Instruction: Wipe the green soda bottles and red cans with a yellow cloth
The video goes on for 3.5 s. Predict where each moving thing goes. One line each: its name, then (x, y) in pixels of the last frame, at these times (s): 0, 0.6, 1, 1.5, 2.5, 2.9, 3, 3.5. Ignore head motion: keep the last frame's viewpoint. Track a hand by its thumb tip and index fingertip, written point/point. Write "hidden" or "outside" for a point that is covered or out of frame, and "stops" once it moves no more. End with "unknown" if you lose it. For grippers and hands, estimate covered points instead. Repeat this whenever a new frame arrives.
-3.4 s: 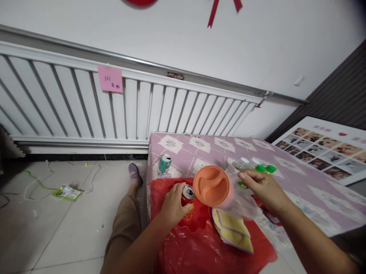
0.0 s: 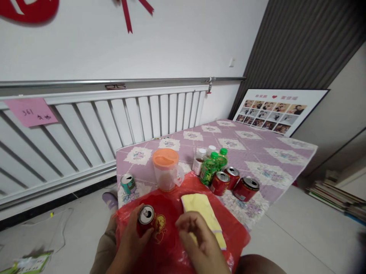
yellow cloth: (202, 215) (202, 216) (202, 209) (172, 225) (168, 231) (165, 226) (166, 227) (168, 232)
right hand: (185, 225)/(183, 219) (193, 217)/(194, 201) (205, 213)/(202, 198) (170, 230)/(163, 207) (165, 230)/(158, 211) (164, 225)/(157, 207) (163, 226)/(157, 209) (163, 230)/(157, 217)

